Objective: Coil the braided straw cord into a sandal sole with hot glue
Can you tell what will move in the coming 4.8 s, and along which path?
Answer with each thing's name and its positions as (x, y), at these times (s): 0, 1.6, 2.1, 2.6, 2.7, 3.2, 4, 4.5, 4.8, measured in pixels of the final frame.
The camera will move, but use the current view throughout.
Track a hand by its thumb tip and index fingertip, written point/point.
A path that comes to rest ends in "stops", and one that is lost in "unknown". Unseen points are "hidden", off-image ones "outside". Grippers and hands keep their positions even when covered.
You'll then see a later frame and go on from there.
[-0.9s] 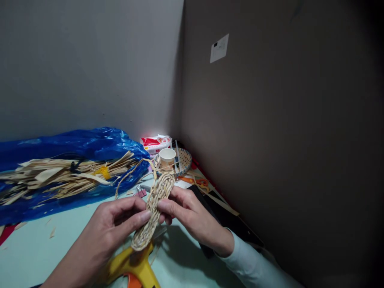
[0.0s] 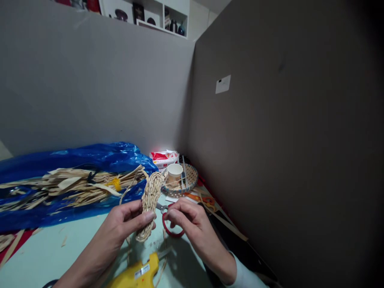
coiled braided straw sandal sole: (149, 206) (105, 235) (102, 236) (101, 239) (103, 241) (105, 248) (130, 266) (133, 280) (134, 277)
left hand: (160, 211)/(163, 208) (113, 243)/(111, 231) (108, 245)/(109, 252) (107, 245)/(107, 255) (107, 249)/(111, 250) (106, 258)/(114, 249) (128, 274)/(139, 254) unknown
right hand: (167, 212)/(167, 224) (143, 261)/(145, 274) unknown

